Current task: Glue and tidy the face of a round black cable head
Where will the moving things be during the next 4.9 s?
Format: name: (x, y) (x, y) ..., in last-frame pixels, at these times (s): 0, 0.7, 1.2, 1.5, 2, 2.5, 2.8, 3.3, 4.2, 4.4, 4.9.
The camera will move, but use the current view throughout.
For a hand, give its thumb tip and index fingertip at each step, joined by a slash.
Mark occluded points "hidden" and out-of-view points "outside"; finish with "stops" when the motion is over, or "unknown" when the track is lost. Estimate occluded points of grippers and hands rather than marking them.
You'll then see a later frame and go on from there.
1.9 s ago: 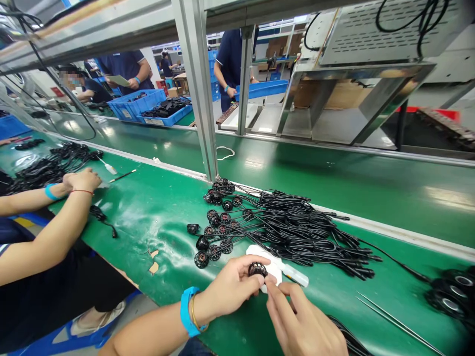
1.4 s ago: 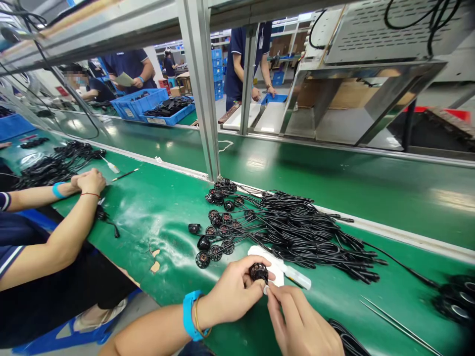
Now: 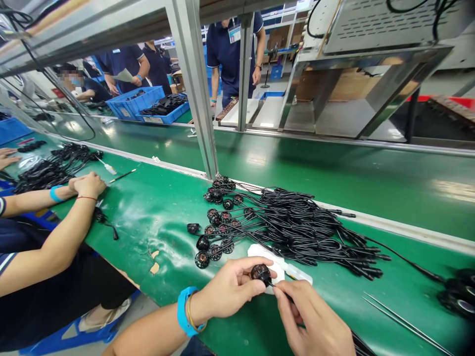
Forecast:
round black cable head with cord: (260, 275) (262, 279) (261, 281) (262, 281) (261, 282) (261, 282) (261, 281) (262, 282) (263, 283) (263, 284) (261, 289)
left hand: (270, 287)/(276, 266) (268, 286)/(275, 270) (271, 292)/(276, 272) (271, 291)/(276, 270) (270, 291)/(275, 273) (271, 292)/(276, 274) (271, 294)/(277, 272) (272, 292)/(275, 273) (268, 296)/(276, 275) (271, 294)/(277, 272) (272, 307)/(274, 285)
right hand: (281, 294)/(275, 291) (282, 299)/(277, 291) (279, 294)/(277, 292) (278, 298)/(277, 297) (277, 301)/(275, 298) (279, 302)/(275, 297) (279, 298)/(275, 294) (279, 300)/(273, 298) (281, 301)/(278, 298) (283, 304)/(282, 305) (274, 307)/(278, 310)

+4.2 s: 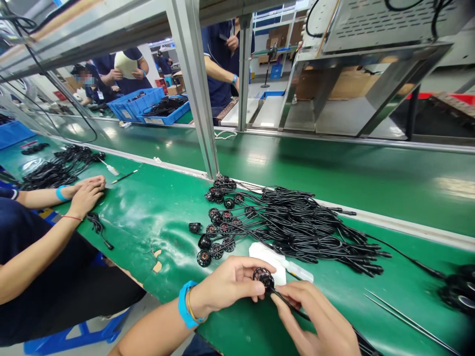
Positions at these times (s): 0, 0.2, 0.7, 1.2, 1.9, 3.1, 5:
round black cable head with cord: (263, 280) (264, 280) (262, 285) (257, 293) (247, 293) (237, 282) (239, 281)
small white glue bottle: (299, 272) (299, 272) (299, 272) (298, 275) (308, 268) (304, 274) (324, 288)
left hand: (269, 292)/(276, 272) (271, 290)/(277, 269) (273, 303)/(274, 281) (265, 315)/(267, 273) (259, 313)/(259, 283) (242, 286)/(242, 272) (245, 285)/(246, 270)
right hand: (281, 297)/(278, 294) (284, 300)/(282, 301) (275, 303)/(278, 306) (293, 274)/(294, 270) (301, 270)/(300, 255) (290, 277)/(297, 262) (308, 292)/(310, 274)

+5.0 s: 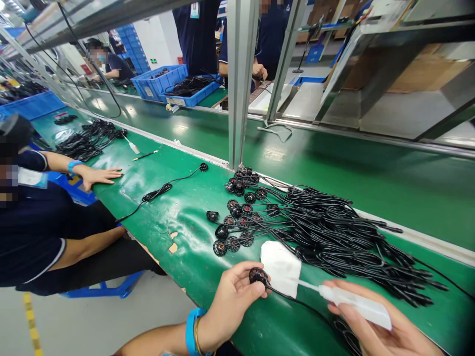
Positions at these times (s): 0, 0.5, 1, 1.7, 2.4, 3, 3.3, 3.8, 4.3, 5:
round black cable head with cord: (258, 278) (258, 279) (259, 281) (261, 283) (258, 286) (260, 298) (266, 293) (291, 276) (285, 271) (282, 268)
small white glue bottle: (355, 305) (325, 280) (318, 282) stops
long metal tweezers: (438, 348) (438, 348) (438, 348) (438, 348) (438, 348) (438, 348) (438, 348) (430, 353) outside (331, 332)
left hand: (266, 284)/(265, 268) (266, 285)/(266, 270) (266, 287)/(266, 272) (270, 293)/(269, 272) (266, 299)/(271, 286) (262, 306)/(271, 289) (267, 303)/(271, 281) (299, 292)/(308, 271) (295, 291)/(300, 268) (289, 287)/(299, 265)
right hand: (335, 305)/(338, 286) (316, 280)/(319, 271) (291, 304)/(290, 293) (277, 298)/(276, 297) (275, 303)/(276, 305) (276, 307)/(280, 314) (281, 307)/(285, 316) unknown

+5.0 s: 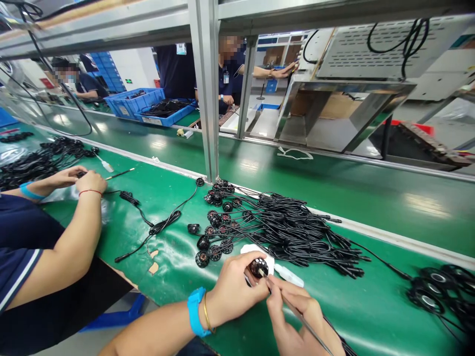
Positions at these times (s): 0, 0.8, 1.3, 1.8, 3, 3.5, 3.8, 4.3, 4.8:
round black cable head with cord: (258, 268) (257, 266) (254, 265) (255, 270) (259, 270) (260, 265) (264, 270) (272, 279) (271, 282)
long metal tweezers: (300, 316) (311, 306) (290, 297) (285, 296) (374, 306) stops
left hand: (265, 284)/(271, 262) (264, 279)/(269, 260) (264, 278)/(268, 261) (267, 285)/(272, 273) (266, 285)/(269, 269) (273, 281)/(269, 258) (276, 288)/(271, 262) (275, 291)/(286, 282) (276, 292)/(287, 286)
right hand: (273, 287)/(275, 294) (286, 291)/(285, 286) (279, 290)/(275, 287) (273, 287)/(267, 286) (367, 308)/(364, 299) (277, 290)/(273, 284) (283, 292)/(281, 288) (283, 300)/(284, 304) (283, 300)/(282, 305)

